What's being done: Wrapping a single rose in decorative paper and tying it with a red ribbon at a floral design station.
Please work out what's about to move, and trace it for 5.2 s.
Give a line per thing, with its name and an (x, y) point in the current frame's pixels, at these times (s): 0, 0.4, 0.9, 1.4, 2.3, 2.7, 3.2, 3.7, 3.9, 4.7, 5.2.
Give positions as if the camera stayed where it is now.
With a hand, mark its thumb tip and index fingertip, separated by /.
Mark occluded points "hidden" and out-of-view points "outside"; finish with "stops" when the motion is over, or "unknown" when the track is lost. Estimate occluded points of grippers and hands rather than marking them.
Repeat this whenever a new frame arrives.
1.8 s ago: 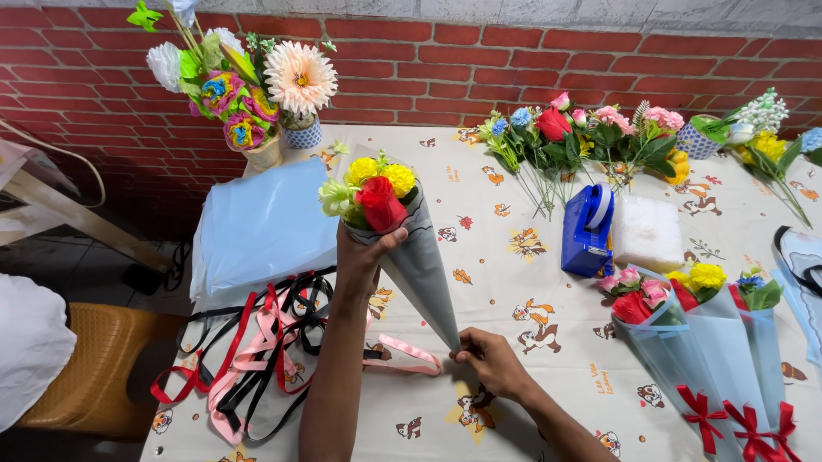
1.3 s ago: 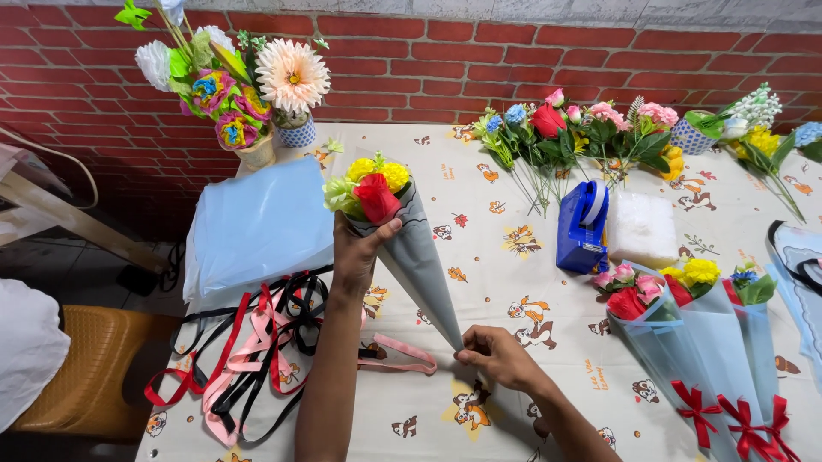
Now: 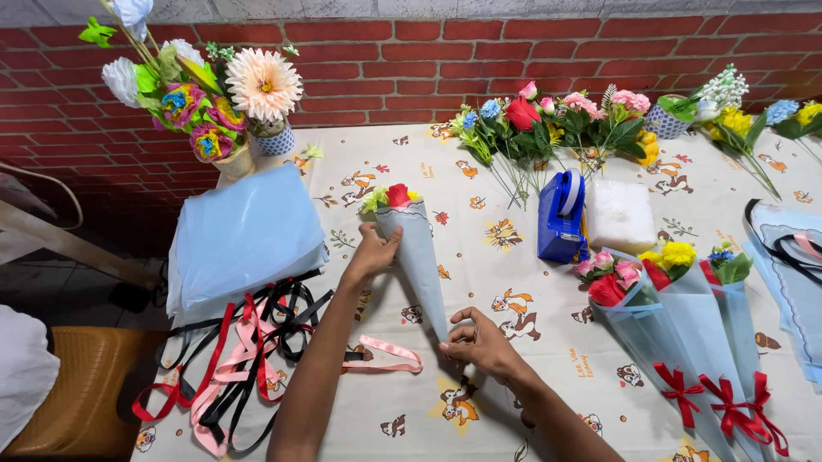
red rose bouquet in blue paper cone: (412, 246) (438, 242) (436, 236) (429, 224) stops
pink satin ribbon: (414, 363) (414, 363) (414, 363) (412, 362) (406, 338) (411, 350) (430, 310) (445, 299) (435, 299) (347, 333) (378, 328)
left hand: (401, 226)/(376, 225) (433, 231)/(406, 210) (400, 284)/(395, 268) (426, 371)/(414, 358) (402, 345)/(404, 339) (412, 355)/(406, 341) (382, 331)/(381, 333) (369, 325)/(369, 328) (350, 313)/(352, 318) (301, 298)/(300, 290) (412, 366)/(398, 353)
right hand: (440, 346)/(453, 326) (441, 338)/(454, 320) (443, 335)/(457, 305) (434, 313)/(450, 286) (429, 324)/(423, 314) (413, 356)/(412, 350) (485, 290)/(484, 299) (536, 267)/(534, 282) (519, 282)/(519, 291) (423, 375)/(391, 360) (417, 352)/(415, 349)

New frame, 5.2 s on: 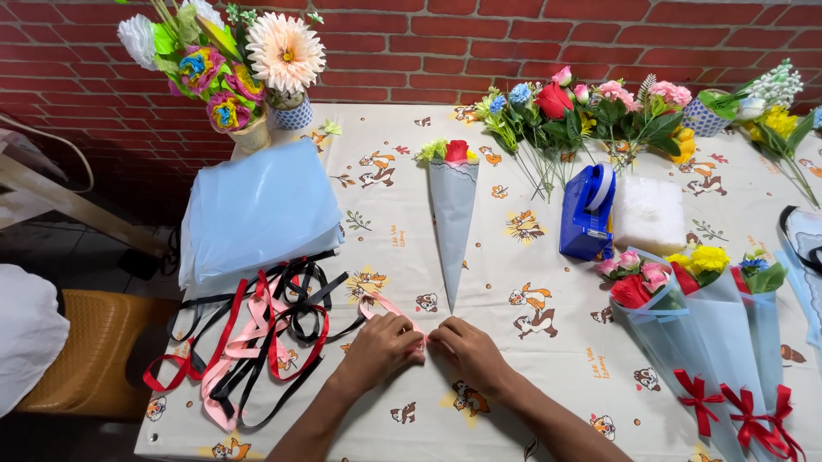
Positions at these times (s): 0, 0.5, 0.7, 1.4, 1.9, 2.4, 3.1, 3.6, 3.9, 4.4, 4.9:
pink satin ribbon: (398, 316) (364, 320) stops
red satin ribbon: (272, 329) (272, 329) (272, 329) (270, 302) (374, 323) (466, 305) (516, 352) (515, 354) (519, 359) (505, 341) (500, 323)
left hand: (428, 355)/(414, 341) (357, 325)/(338, 287) (331, 358)/(308, 337) (263, 309)/(258, 289) (459, 323)/(448, 291) (447, 314)/(448, 308) (465, 338)/(463, 340) (455, 291)/(438, 269) (461, 284)/(451, 275) (469, 301)/(449, 279) (439, 247)/(454, 266)
right hand: (435, 342)/(433, 338) (437, 338)/(430, 324) (436, 338)/(431, 324) (437, 336)/(430, 322) (462, 310)/(453, 319) (524, 275)/(516, 273) (546, 265)/(540, 272) (521, 274)/(516, 282) (506, 281)/(503, 268) (470, 239)/(451, 261) (462, 241)/(460, 253)

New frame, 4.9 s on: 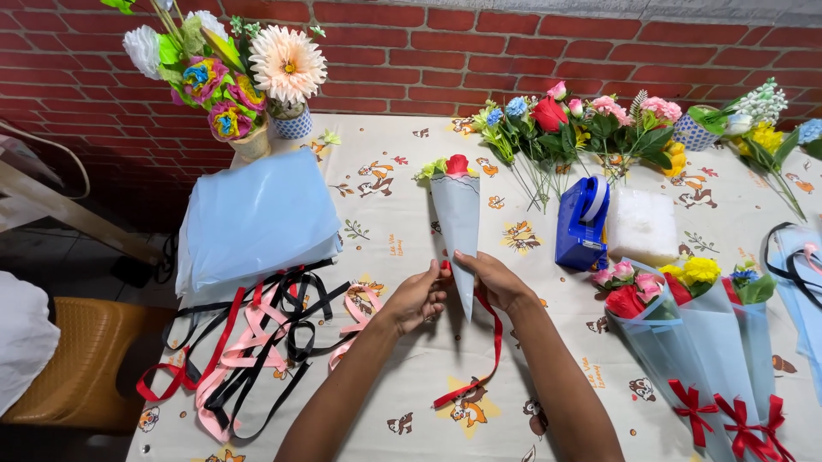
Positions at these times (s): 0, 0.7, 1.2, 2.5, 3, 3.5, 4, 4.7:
red satin ribbon: (497, 334) (436, 266) (435, 270) (448, 267) (464, 227) (462, 235) (452, 231) (457, 242)
left hand: (435, 258)/(451, 277) (400, 226)/(391, 223) (390, 227)/(383, 230) (434, 228)/(427, 230) (440, 232)/(430, 234) (449, 233)/(438, 238) (450, 241)/(440, 227) (459, 246)/(456, 246)
right hand: (458, 252)/(457, 264) (493, 291)/(497, 295) (497, 292)/(501, 292) (469, 260)/(468, 243) (484, 238)/(478, 245) (478, 240)/(473, 239) (472, 248)/(465, 246) (464, 249)/(457, 240)

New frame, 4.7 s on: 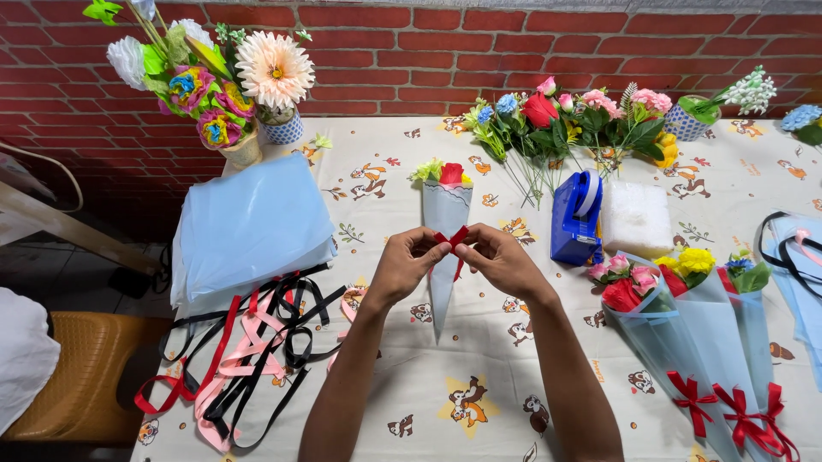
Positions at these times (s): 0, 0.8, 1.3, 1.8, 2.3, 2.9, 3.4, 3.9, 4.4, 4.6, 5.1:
red satin ribbon: (451, 241) (451, 238) (447, 241) (448, 246) (445, 247) (455, 266) stops
left hand: (453, 245)/(451, 245) (450, 241)/(446, 230) (451, 248)/(447, 240) (449, 251)/(446, 243) (445, 237)/(441, 236) (370, 250)/(366, 252) (420, 252)/(423, 237) (438, 272)/(433, 269) (437, 274)/(432, 272) (433, 270)/(427, 271) (435, 267)/(432, 269)
right hand: (459, 248)/(451, 239) (455, 242)/(466, 233) (450, 257)/(446, 239) (458, 258)/(453, 241) (455, 254)/(453, 252) (537, 276)/(543, 283) (500, 267)/(494, 258) (466, 291)/(469, 278) (463, 296)/(469, 288) (466, 294)/(471, 287) (465, 283)/(466, 282)

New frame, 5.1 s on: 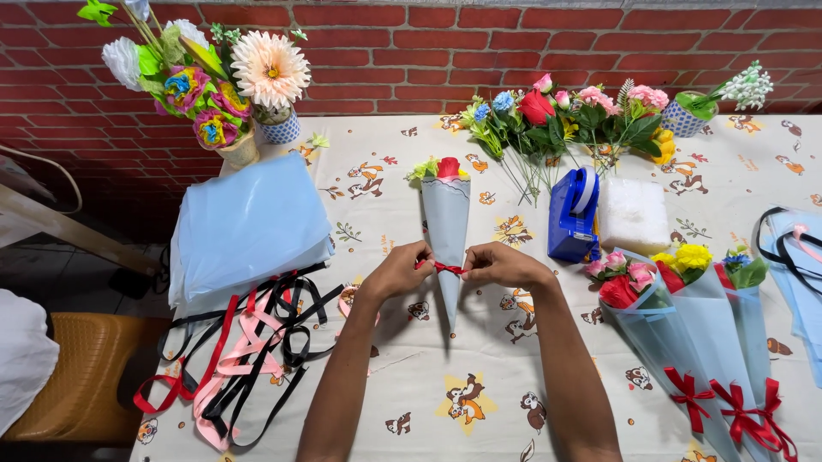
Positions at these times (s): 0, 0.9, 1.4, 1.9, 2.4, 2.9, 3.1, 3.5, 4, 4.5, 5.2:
left hand: (432, 265)/(428, 266) (435, 270)/(429, 278) (434, 266)/(428, 276) (444, 265)/(438, 270) (433, 258)/(429, 264) (441, 257)/(441, 259) (437, 261)/(440, 257) (436, 262)/(439, 255) (441, 264)/(444, 252) (444, 262)/(437, 251) (446, 267)/(444, 261)
right hand: (462, 280)/(462, 279) (463, 277)/(468, 281) (468, 276)/(474, 286) (467, 275)/(477, 285) (463, 271)/(466, 279) (450, 265)/(445, 259) (452, 266)/(445, 253) (449, 272)/(441, 257) (448, 270)/(440, 255) (452, 263)/(448, 252) (447, 274)/(449, 260)

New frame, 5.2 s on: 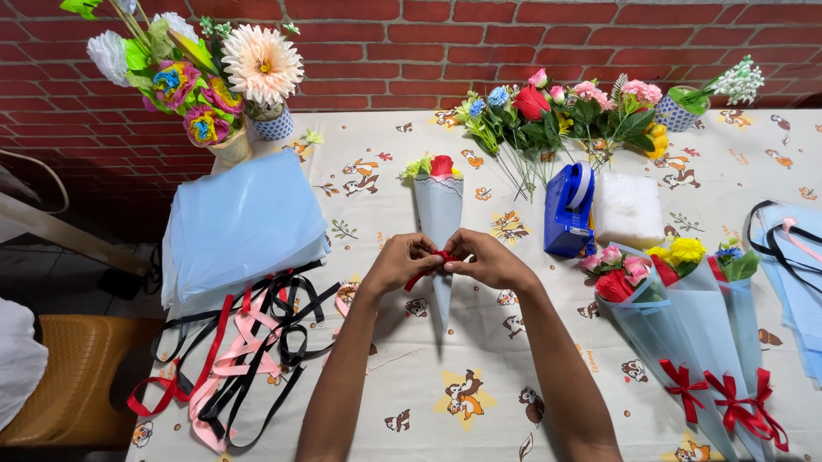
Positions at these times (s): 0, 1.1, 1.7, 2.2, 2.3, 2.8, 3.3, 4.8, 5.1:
left hand: (442, 261)/(440, 256) (440, 251)/(440, 248) (444, 252)/(445, 249) (438, 246)/(436, 244) (436, 249)/(436, 246) (420, 244)/(420, 248) (420, 247)/(420, 252) (442, 269)/(437, 267) (441, 270)/(436, 266)
right hand: (444, 269)/(445, 254) (444, 259)/(440, 252) (449, 261)/(446, 263) (438, 273)/(441, 256) (437, 264)/(441, 254) (454, 270)/(451, 267) (461, 282)/(460, 282) (457, 286)/(454, 277) (454, 293)/(448, 279)

